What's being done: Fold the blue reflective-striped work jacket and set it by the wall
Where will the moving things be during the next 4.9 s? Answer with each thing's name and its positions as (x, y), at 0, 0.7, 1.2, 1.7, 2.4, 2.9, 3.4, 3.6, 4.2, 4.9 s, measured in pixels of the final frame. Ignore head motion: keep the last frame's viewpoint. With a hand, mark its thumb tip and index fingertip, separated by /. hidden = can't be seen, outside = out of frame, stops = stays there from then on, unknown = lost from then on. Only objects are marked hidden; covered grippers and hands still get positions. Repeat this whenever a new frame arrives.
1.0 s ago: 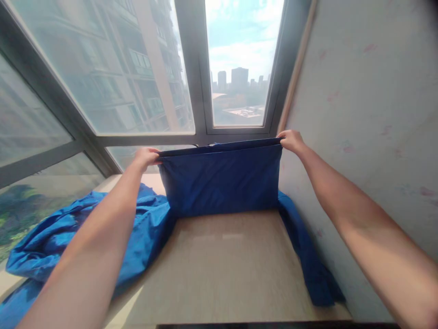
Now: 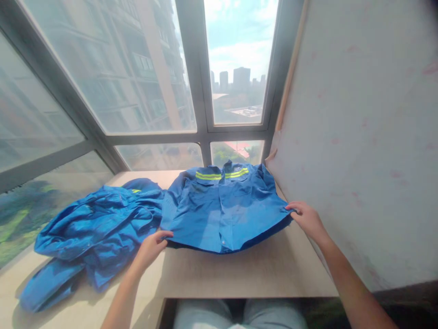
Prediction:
blue reflective-striped work jacket: (223, 205) (226, 224) (227, 227) (227, 227) (228, 223) (230, 203) (223, 211) (223, 216) (223, 207) (225, 212)
right hand: (294, 212)/(286, 210) (297, 261)/(288, 258) (268, 248)/(266, 236) (279, 223)/(276, 218) (280, 195)/(278, 196) (286, 155)/(285, 154) (240, 198)/(236, 199) (262, 203)/(260, 206) (267, 177)/(264, 179) (268, 197)/(271, 193)

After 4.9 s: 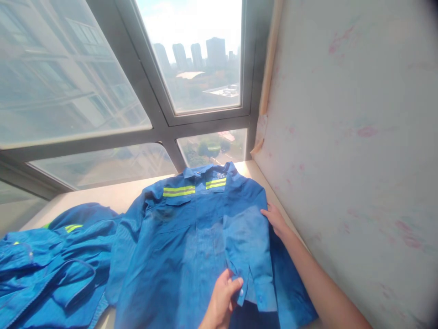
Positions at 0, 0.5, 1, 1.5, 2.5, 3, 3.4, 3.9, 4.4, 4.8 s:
blue reflective-striped work jacket: (205, 242) (208, 250) (207, 257) (207, 258) (207, 259) (207, 260) (212, 262) (212, 262) (216, 266) (217, 267)
left hand: (245, 279)/(244, 269) (263, 292)/(255, 300) (271, 309)/(268, 320) (283, 327)/(283, 299) (274, 320)/(281, 323) outside (190, 298)/(198, 285) (160, 308)/(157, 294) outside/(157, 328) outside
right hand: (259, 208)/(261, 200) (288, 251)/(287, 241) (299, 270)/(296, 257) (302, 279)/(296, 265) (308, 288)/(301, 273) (297, 281)/(292, 266) (253, 295)/(248, 277) (265, 285)/(264, 264) (271, 287)/(271, 266) (272, 288)/(271, 266)

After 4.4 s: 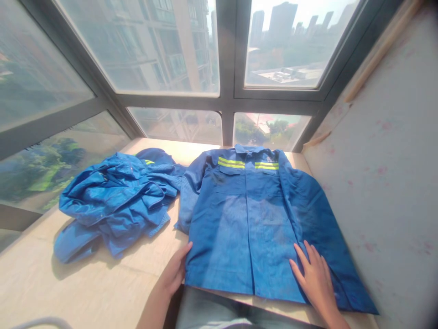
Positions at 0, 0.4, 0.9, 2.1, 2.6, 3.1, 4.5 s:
blue reflective-striped work jacket: (257, 222) (257, 223) (256, 222) (254, 216) (244, 205) (242, 202) (240, 193)
left hand: (196, 246)/(201, 244) (197, 258)/(200, 252) (186, 215)/(176, 207) (138, 151)/(134, 156) (126, 148)/(116, 155) (126, 149)/(122, 156) (125, 149)/(121, 152)
right hand: (293, 262)/(296, 247) (293, 262)/(296, 247) (293, 262)/(295, 246) (283, 242)/(284, 233) (217, 177)/(214, 173) (206, 175)/(206, 169) (209, 167)/(211, 167)

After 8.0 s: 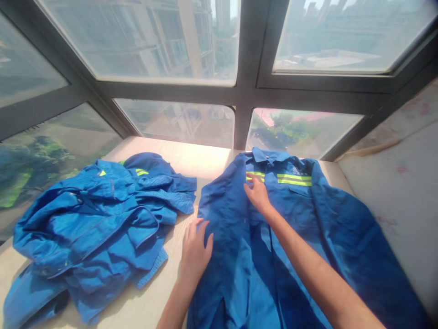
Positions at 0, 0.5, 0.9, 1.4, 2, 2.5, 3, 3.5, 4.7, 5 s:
blue reflective-striped work jacket: (277, 239) (289, 278) (292, 286) (294, 290) (295, 285) (295, 285) (295, 285) (286, 271) (285, 268) (297, 286)
left hand: (209, 234)/(210, 224) outside outside outside outside outside/(246, 321) outside/(237, 310) outside/(237, 316) (221, 327)/(223, 295) outside/(192, 283)
right hand: (244, 191)/(242, 185) outside outside outside outside outside outside/(276, 328) outside outside outside

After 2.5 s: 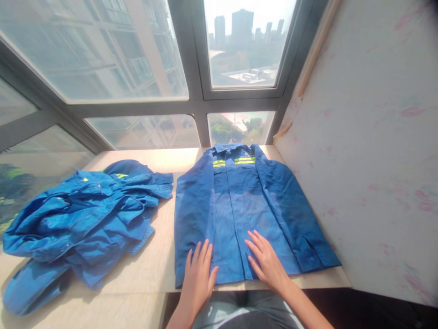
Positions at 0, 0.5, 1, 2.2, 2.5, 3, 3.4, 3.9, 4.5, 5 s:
left hand: (214, 267)/(214, 248) (206, 267)/(208, 246) (204, 265)/(209, 249) (196, 252)/(197, 238) (173, 234)/(170, 218) (223, 269)/(229, 249) (170, 250)/(168, 244) (179, 244)/(179, 247) (180, 256)/(178, 262) (175, 255)/(173, 260)
right hand: (252, 257)/(244, 243) (240, 263)/(234, 246) (289, 247)/(283, 235) (296, 241)/(292, 230) (321, 232)/(318, 220) (284, 254)/(276, 245) (283, 252)/(276, 242) (326, 248)/(324, 239) (316, 253)/(321, 255) (322, 247)/(318, 248)

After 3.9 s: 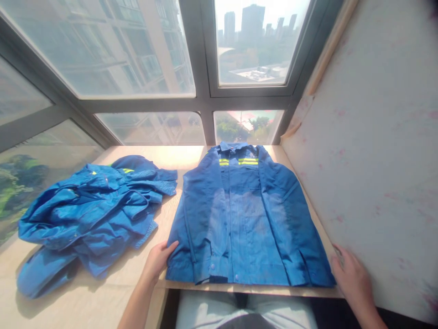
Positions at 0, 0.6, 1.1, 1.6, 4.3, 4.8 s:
blue reflective-striped work jacket: (237, 213) (237, 216) (236, 214) (235, 214) (237, 197) (235, 196)
left hand: (181, 241)/(181, 243) (181, 252)/(180, 258) (177, 251)/(175, 256) (175, 254)/(174, 255) (207, 154)/(204, 158) (208, 153)/(206, 153)
right hand: (332, 255)/(331, 246) (321, 260)/(326, 262) (329, 254)/(324, 254) (321, 255)/(321, 257) unknown

